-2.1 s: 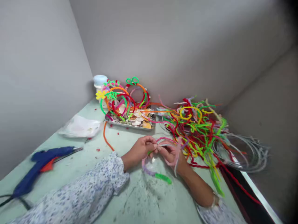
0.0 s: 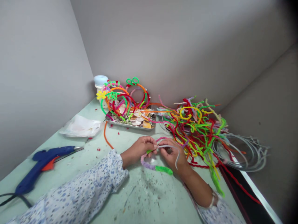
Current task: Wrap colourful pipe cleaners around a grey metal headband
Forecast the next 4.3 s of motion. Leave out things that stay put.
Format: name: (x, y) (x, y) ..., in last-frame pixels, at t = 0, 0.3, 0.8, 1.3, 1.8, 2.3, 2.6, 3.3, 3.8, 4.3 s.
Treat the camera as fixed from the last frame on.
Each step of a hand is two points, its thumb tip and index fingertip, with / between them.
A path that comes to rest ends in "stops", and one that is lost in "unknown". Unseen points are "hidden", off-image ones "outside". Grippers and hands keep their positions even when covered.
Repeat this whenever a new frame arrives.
light pink pipe cleaner: (179, 177) (176, 176) (175, 146) (173, 144) (172, 143) (173, 142) (173, 142) (172, 142) (176, 138) (189, 126)
right hand: (162, 148)/(159, 146) (163, 145)/(161, 143) (160, 147)/(155, 147) (161, 146)/(157, 142) (163, 146)/(158, 143) (165, 144)/(159, 141) (165, 145)/(159, 142) (163, 144)/(158, 140) (162, 146)/(158, 138) (163, 146)/(160, 138)

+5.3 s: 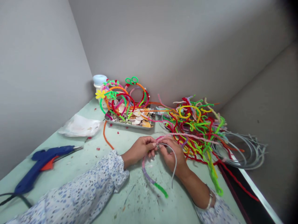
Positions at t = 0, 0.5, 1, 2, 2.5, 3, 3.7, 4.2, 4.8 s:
light pink pipe cleaner: (187, 135) (190, 149) (188, 156) (189, 159) (181, 161) (179, 160) (173, 164) (173, 164) (173, 170)

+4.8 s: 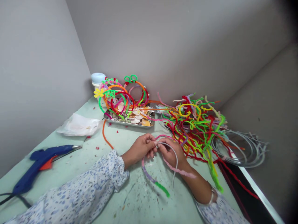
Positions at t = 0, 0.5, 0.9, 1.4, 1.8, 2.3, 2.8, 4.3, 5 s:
light pink pipe cleaner: (173, 169) (172, 167) (170, 170) (180, 178) (168, 155) (165, 150) (166, 146) (173, 141) (175, 141)
right hand: (159, 144)/(157, 145) (159, 146)/(157, 145) (160, 146)/(157, 145) (161, 146)/(158, 144) (164, 141)/(162, 139) (160, 144)/(156, 145) (160, 144)/(155, 143) (159, 144)/(157, 144) (161, 144)/(159, 143)

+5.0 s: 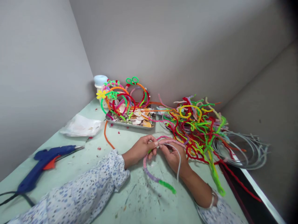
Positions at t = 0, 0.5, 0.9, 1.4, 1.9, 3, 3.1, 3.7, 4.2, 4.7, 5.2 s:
light pink pipe cleaner: (176, 142) (176, 140) (176, 142) (177, 141) (175, 123) (176, 124) (177, 123) (177, 124) (179, 131) stops
right hand: (161, 145)/(159, 144) (163, 143)/(159, 142) (165, 142)/(160, 140) (167, 141)/(163, 137) (163, 142)/(160, 140) (163, 141)/(161, 142) (163, 140)/(160, 142) (167, 139)/(165, 139) (167, 140)/(164, 140) stops

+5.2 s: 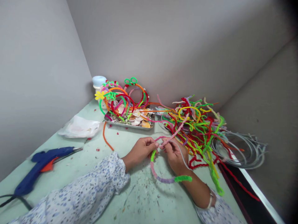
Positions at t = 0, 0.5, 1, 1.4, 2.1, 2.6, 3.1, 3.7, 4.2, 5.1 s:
light pink pipe cleaner: (176, 133) (180, 131) (174, 153) (181, 168) (180, 177) (180, 179) (159, 151) (157, 146) (157, 146) (175, 125)
right hand: (166, 143)/(162, 141) (165, 143)/(162, 141) (159, 146)/(159, 140) (158, 147)/(157, 143) (157, 144)/(157, 146) (159, 145)/(157, 145) (161, 148)/(158, 148) (161, 146)/(158, 144) (162, 150)/(157, 145) (162, 147)/(161, 143)

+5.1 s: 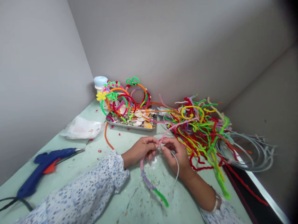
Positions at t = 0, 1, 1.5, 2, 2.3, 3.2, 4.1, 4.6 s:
light pink pipe cleaner: (177, 125) (193, 144) (190, 164) (186, 179) (183, 174) (180, 184) (176, 180) (174, 177)
right hand: (164, 148)/(163, 143) (163, 147)/(160, 145) (162, 146)/(159, 146) (163, 148)/(159, 147) (163, 145)/(161, 143) (159, 146)/(160, 147) stops

